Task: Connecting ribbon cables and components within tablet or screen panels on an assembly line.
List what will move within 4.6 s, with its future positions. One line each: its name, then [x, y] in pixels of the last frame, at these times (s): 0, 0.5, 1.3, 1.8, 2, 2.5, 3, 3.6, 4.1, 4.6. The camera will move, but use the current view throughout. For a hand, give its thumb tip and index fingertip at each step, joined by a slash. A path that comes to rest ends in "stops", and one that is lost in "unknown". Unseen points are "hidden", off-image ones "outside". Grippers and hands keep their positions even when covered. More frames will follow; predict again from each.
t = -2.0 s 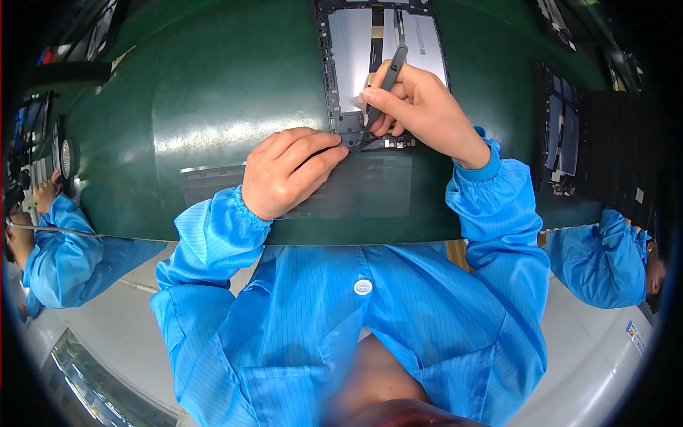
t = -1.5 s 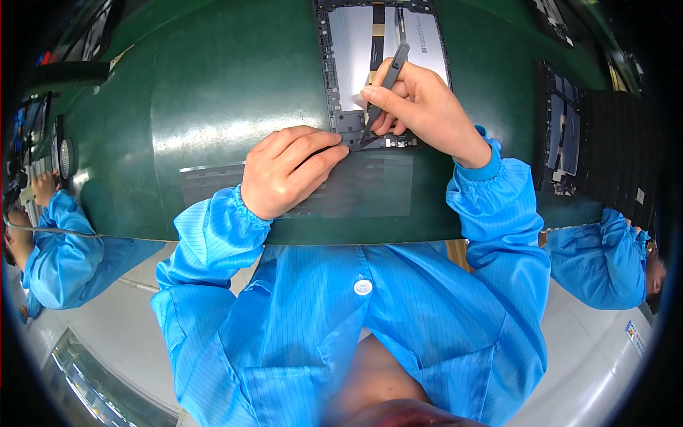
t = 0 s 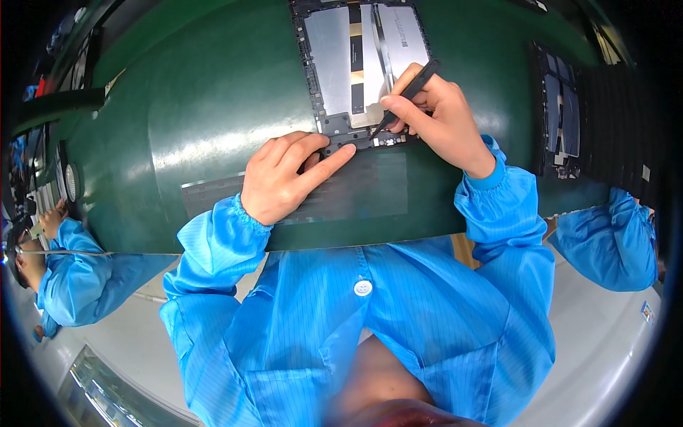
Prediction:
black tweezers: [406, 96] [398, 97] [566, 188] [567, 195] [569, 165] [497, 15] outside [462, 53] [450, 114] [485, 118]
open tablet panel: [363, 67] [363, 67] [403, 28] outside outside outside stops
open tablet panel: [531, 4] [531, 4] [531, 4] [531, 4] [531, 4] [531, 4] outside [431, 1] [404, 57] [391, 54]
left hand: [308, 162]/[350, 151] [308, 167]/[344, 150] [331, 105]/[348, 72] outside outside [382, 1]/outside outside [351, 66]/[325, 19] [321, 153]/[304, 77] [321, 160]/[308, 85]
right hand: [385, 101]/[391, 100] [376, 103]/[385, 101] [577, 186]/[559, 173] [588, 197]/[566, 186] [581, 163]/[562, 150] [494, 2]/outside outside [429, 58]/[455, 22] [418, 137]/[436, 73] [446, 122]/[467, 81]

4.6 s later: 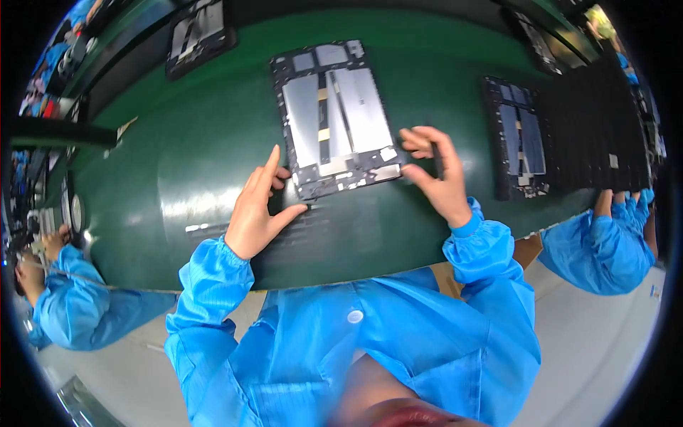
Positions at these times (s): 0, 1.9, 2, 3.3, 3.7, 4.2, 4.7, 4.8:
black tweezers: [437, 158] [323, 172] [323, 172] [329, 189] [341, 201] [373, 202] [368, 199] [367, 201]
left hand: [296, 213]/[280, 148] [302, 202]/[299, 194] [302, 202]/[299, 194] [292, 213]/[309, 195] [292, 213]/[309, 195] [289, 216]/[309, 192] stops
right hand: [401, 168]/[415, 128] [317, 193]/[301, 171] [318, 193]/[302, 171] [334, 200]/[312, 185] [342, 210]/[322, 195] [351, 201]/[338, 176] [346, 199]/[335, 184] [343, 200]/[332, 186]

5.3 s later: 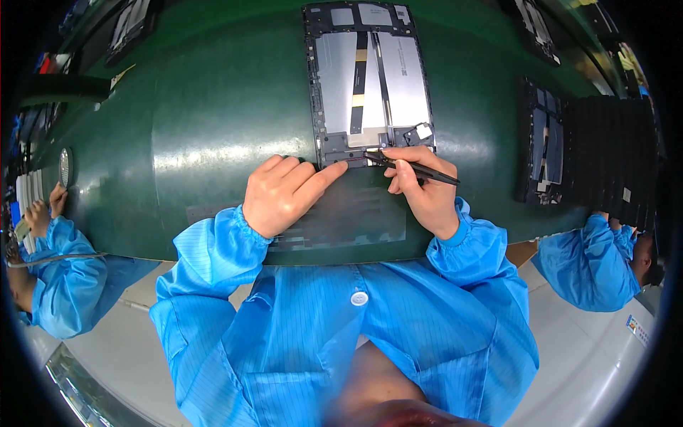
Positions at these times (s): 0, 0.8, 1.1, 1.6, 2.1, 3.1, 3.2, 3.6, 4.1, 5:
black tweezers: [414, 168] [407, 171] [410, 184] [397, 186] [377, 108] [370, 108] [370, 108] [369, 109] [368, 110] [403, 125]
left hand: [312, 185]/[339, 163] [314, 182]/[328, 167] [332, 231]/[354, 216] [329, 230]/[363, 218] [312, 195]/[329, 179] [306, 184]/[325, 169] [306, 186]/[326, 167] [308, 181]/[326, 167] [306, 188]/[333, 170] [308, 187]/[338, 168]
right hand: [398, 162]/[386, 150] [387, 175]/[372, 157] [395, 186]/[385, 178] [378, 195]/[383, 187] [358, 112]/[361, 114] [348, 114]/[354, 118] [348, 114]/[353, 117] [348, 115]/[353, 117] [347, 114]/[352, 117] [387, 128]/[389, 127]

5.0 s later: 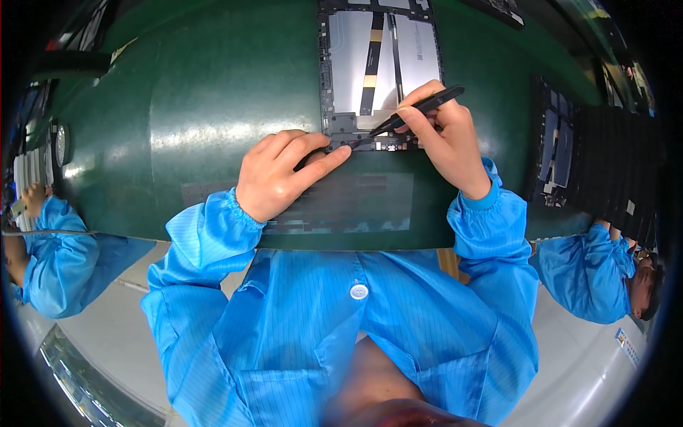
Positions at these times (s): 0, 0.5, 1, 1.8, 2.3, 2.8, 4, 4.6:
black tweezers: [416, 110] [420, 111] [419, 111] [387, 68] [519, 171] [509, 123] [472, 131] [506, 131]
open tablet panel: [380, 70] [380, 70] [380, 70] [361, 44] outside outside stops
open tablet panel: [496, 9] [496, 9] [496, 9] [496, 9] [496, 9] [496, 9] [383, 66] [384, 66]
left hand: [312, 168]/[345, 149] [314, 166]/[351, 148] [314, 166]/[352, 147] [317, 131]/[337, 102] outside outside [314, 150]/[311, 85] [323, 154]/[326, 103]
right hand: [399, 111]/[401, 111] [401, 111]/[404, 111] [397, 112]/[401, 113] [393, 54]/[379, 57] [537, 175]/[520, 162] [525, 120]/[500, 103] [460, 120]/[455, 112] [502, 123]/[492, 108]

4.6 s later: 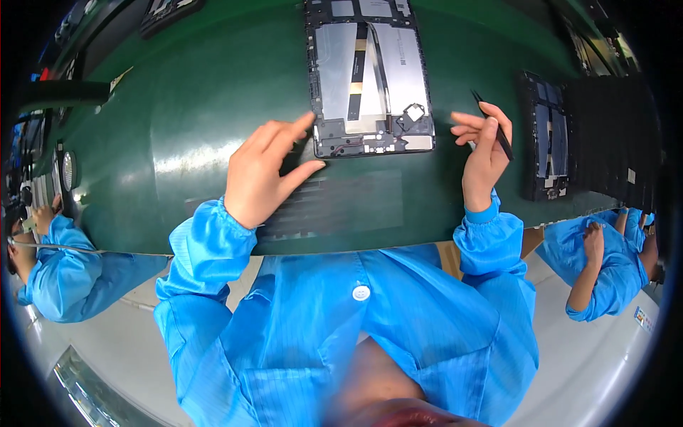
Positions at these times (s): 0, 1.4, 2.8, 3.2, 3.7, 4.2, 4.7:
black tweezers: [493, 125] [387, 142] [379, 152] [405, 140] [399, 129] stops
left hand: [317, 166]/[315, 117] [335, 162]/[336, 149] [306, 175]/[337, 153] [314, 172]/[335, 151] stops
right hand: [487, 117]/[477, 104] [354, 155]/[355, 132] [356, 149]/[347, 122] [384, 139]/[366, 117] [374, 134]/[371, 132] [373, 128]/[375, 126] [378, 128]/[378, 127]

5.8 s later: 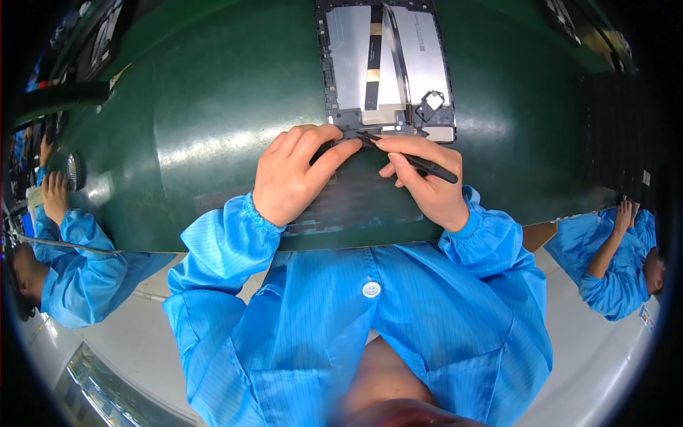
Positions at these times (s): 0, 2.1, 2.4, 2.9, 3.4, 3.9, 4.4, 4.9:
black tweezers: [411, 159] [428, 151] [434, 147] [413, 162] [410, 167] [429, 169] [411, 165] [416, 100]
right hand: [388, 158]/[380, 142] [406, 147]/[395, 135] [416, 142]/[404, 129] [387, 161]/[379, 143] [385, 167]/[376, 152] [411, 169]/[399, 163] [390, 175]/[400, 165] [398, 100]/[398, 101]

